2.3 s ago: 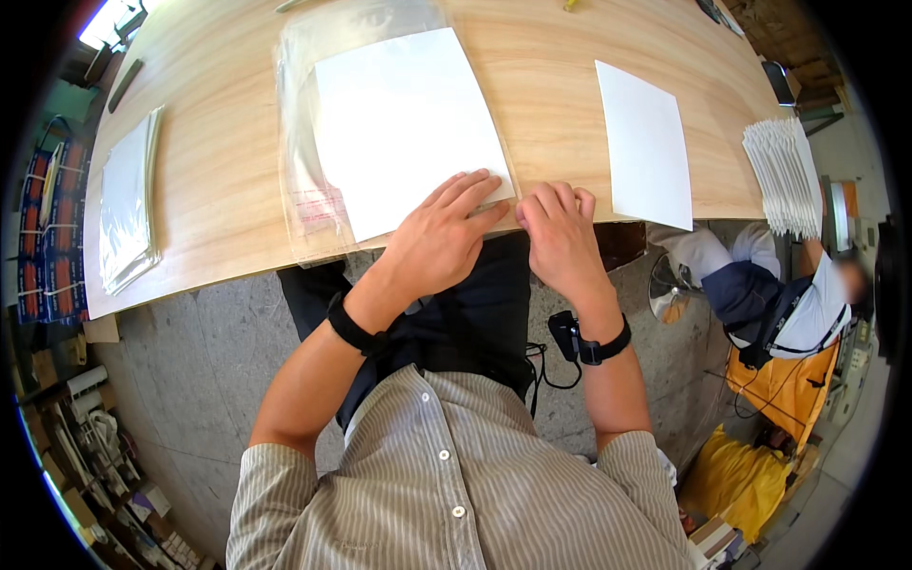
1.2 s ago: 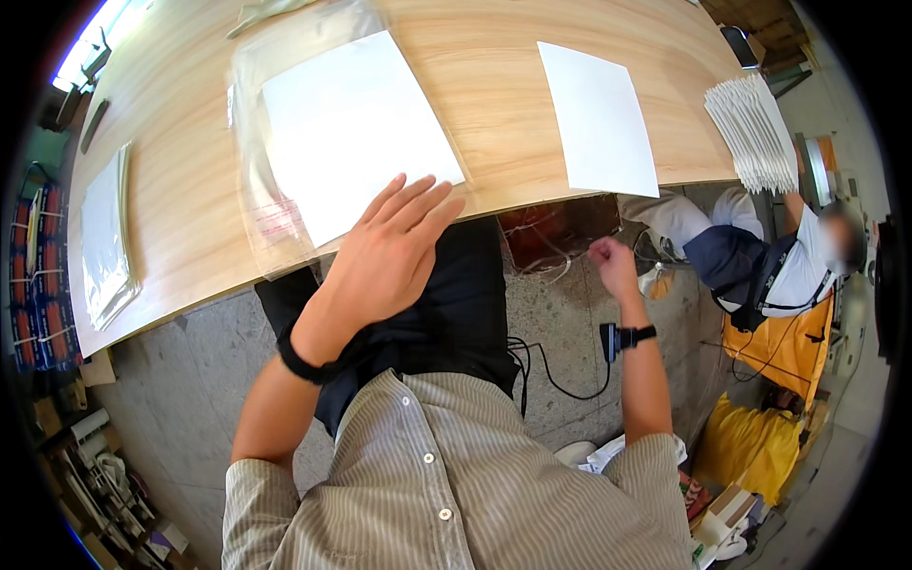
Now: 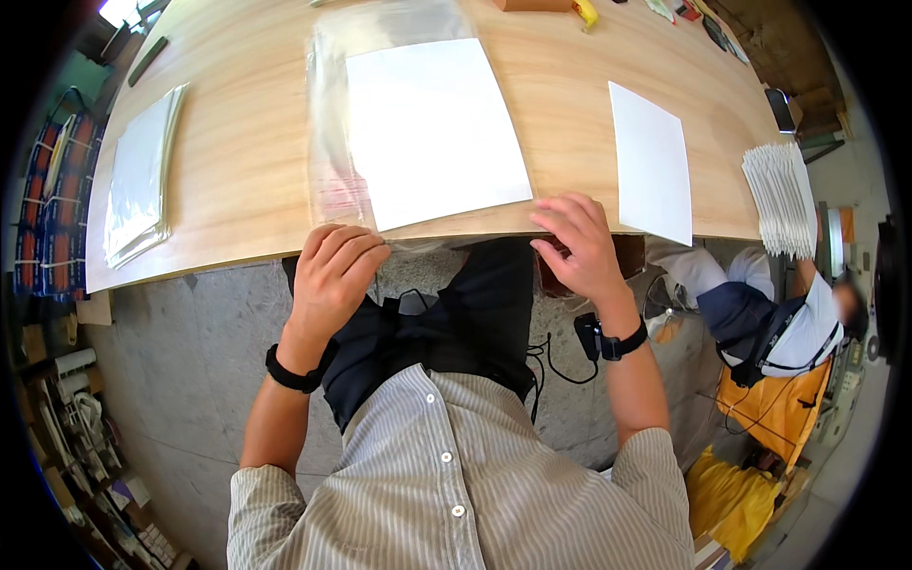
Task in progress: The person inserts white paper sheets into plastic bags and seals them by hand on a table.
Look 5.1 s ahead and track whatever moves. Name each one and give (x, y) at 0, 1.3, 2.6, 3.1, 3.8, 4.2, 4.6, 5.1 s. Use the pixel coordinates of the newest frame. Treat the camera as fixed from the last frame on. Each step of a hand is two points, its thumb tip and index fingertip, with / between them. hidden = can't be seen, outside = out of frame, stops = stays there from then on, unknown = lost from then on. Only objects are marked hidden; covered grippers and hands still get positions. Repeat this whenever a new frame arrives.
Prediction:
white paper in clear plastic bag: (435, 131) (434, 134) (419, 125) (426, 119) (420, 118) (408, 115) (408, 93) (433, 101)
left hand: (373, 260)/(382, 248) (369, 247)/(367, 244) (375, 226)/(372, 229) (397, 202)/(391, 207) (383, 192)/(368, 193) (465, 215)/(436, 157) (456, 208)/(417, 149) (458, 202)/(413, 172)
right hand: (539, 242)/(538, 220) (527, 227)/(538, 224) (528, 189)/(535, 187) (537, 163)/(543, 166) (509, 153)/(534, 154) (514, 151)/(514, 123) (512, 166)/(517, 130) (534, 128)/(536, 111)

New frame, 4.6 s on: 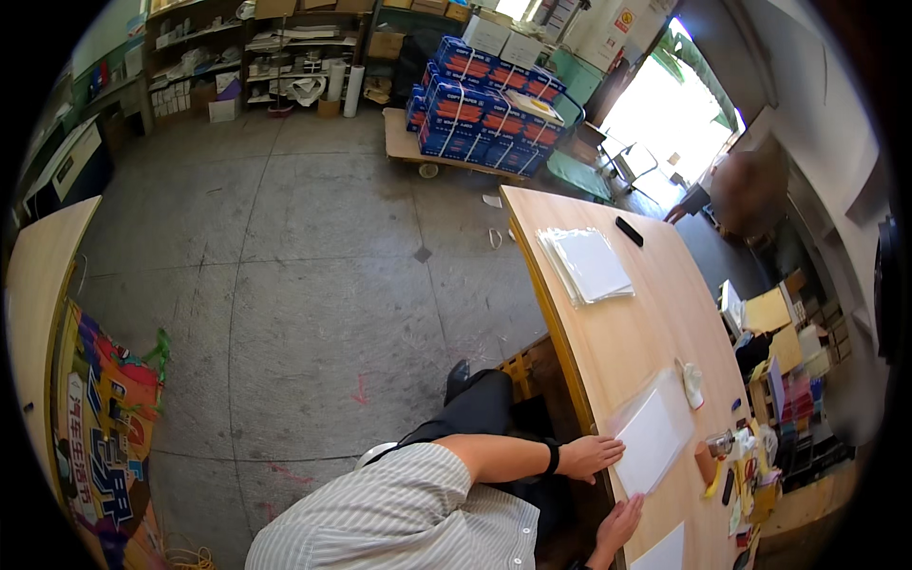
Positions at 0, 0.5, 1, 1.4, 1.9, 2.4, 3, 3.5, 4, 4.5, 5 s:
white paper in clear plastic bag: (651, 436) (649, 449) (656, 442) (676, 415) (609, 268) (586, 272) (584, 271) (600, 273) stops
left hand: (590, 486)/(621, 453) (608, 484)/(612, 455) (613, 462)/(614, 450) (626, 420)/(628, 411) (569, 244)/(569, 239) (561, 242)/(551, 225) (573, 253)/(561, 233) (582, 294)/(595, 282) (585, 439)/(610, 427) (600, 420)/(612, 426) (630, 431)/(637, 431)
right hand: (622, 503)/(639, 496) (641, 504)/(645, 501) (639, 501)/(644, 495) (654, 474)/(665, 466) (637, 502)/(638, 495) (617, 531)/(618, 528) (617, 530)/(616, 529) (620, 516)/(622, 515) (603, 489)/(618, 480) (606, 489)/(618, 482) (616, 476)/(637, 462)

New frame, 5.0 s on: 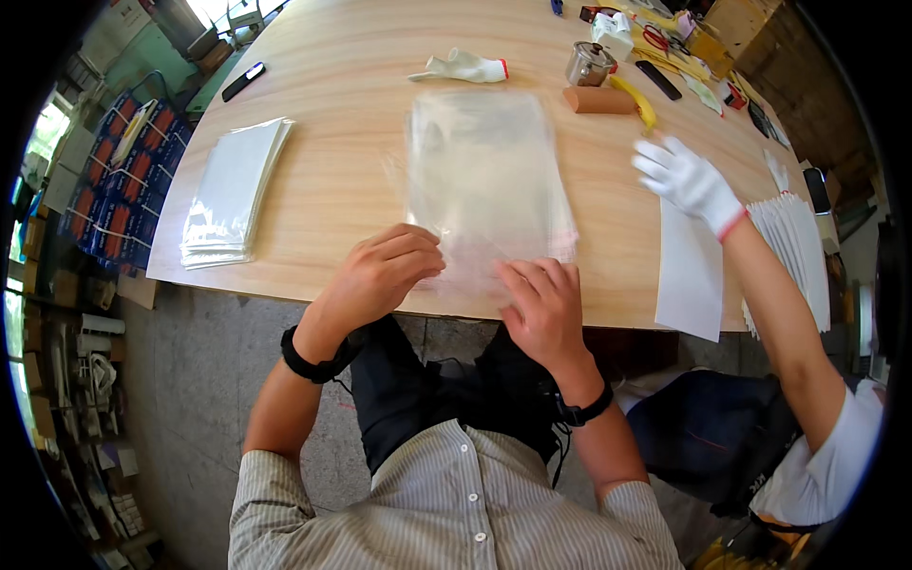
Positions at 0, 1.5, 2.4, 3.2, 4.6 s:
white paper sheets: (690, 266) (690, 266) (690, 266) (685, 266) (543, 232)
left hand: (433, 273)/(438, 266) (473, 290)/(475, 246) (474, 269)/(468, 224) (441, 292)/(443, 241) (422, 234)/(410, 185)
right hand: (504, 301)/(500, 268) (537, 299)/(523, 301) (612, 308)/(602, 308) (693, 336)/(692, 311) (585, 344)/(612, 297)

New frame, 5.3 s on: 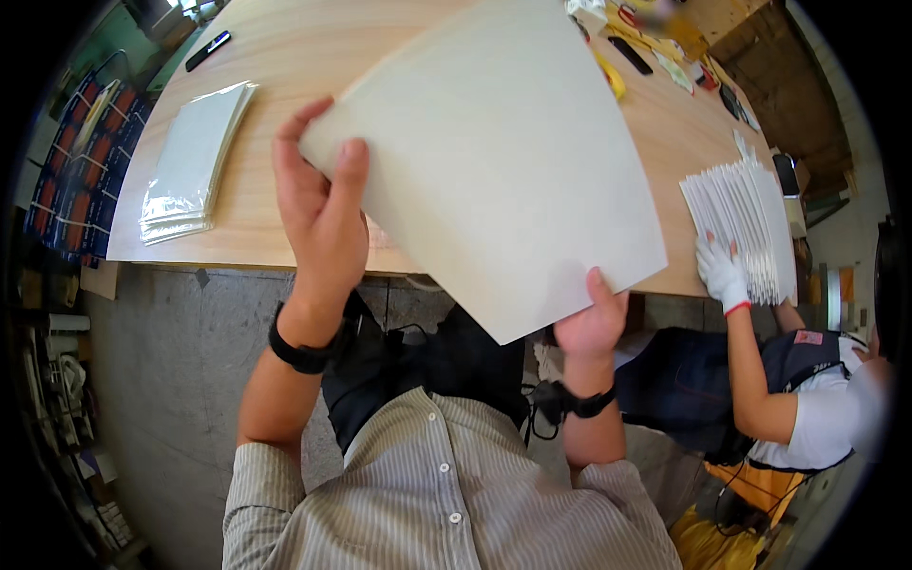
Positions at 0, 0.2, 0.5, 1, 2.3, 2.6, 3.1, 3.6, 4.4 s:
white paper sheets: (499, 171) (557, 170) (528, 217) (508, 173) (507, 152) (411, 172) (353, 219) (420, 192) (596, 214)
left hand: (351, 138)/(308, 90) (334, 77)/(344, 34) (338, 167)/(366, 181) (174, 266)/(199, 312) (249, 290)/(253, 317) (210, 317)/(225, 330) (234, 273)/(238, 240) (245, 249)/(269, 228) (308, 204)/(289, 181)
right hand: (585, 271)/(594, 225) (635, 284)/(637, 246) (613, 304)/(614, 270) (595, 264)/(587, 234) (583, 245)/(574, 206) (526, 262)/(519, 230) (438, 287)/(417, 275) (528, 293)/(509, 271) (628, 307)/(627, 279)

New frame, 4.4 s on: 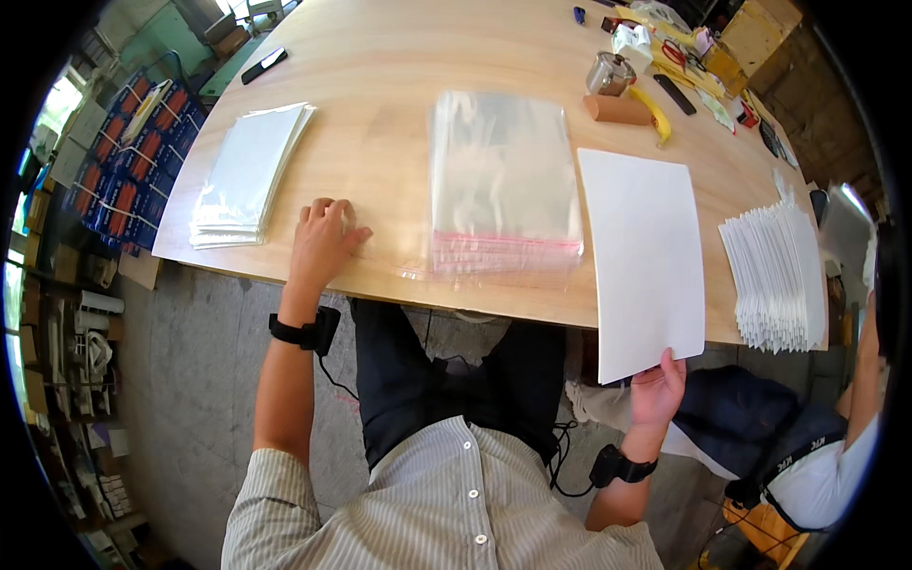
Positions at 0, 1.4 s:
white paper sheets: (644, 259) (640, 283)
left hand: (363, 232)/(345, 207) (476, 258)/(463, 224)

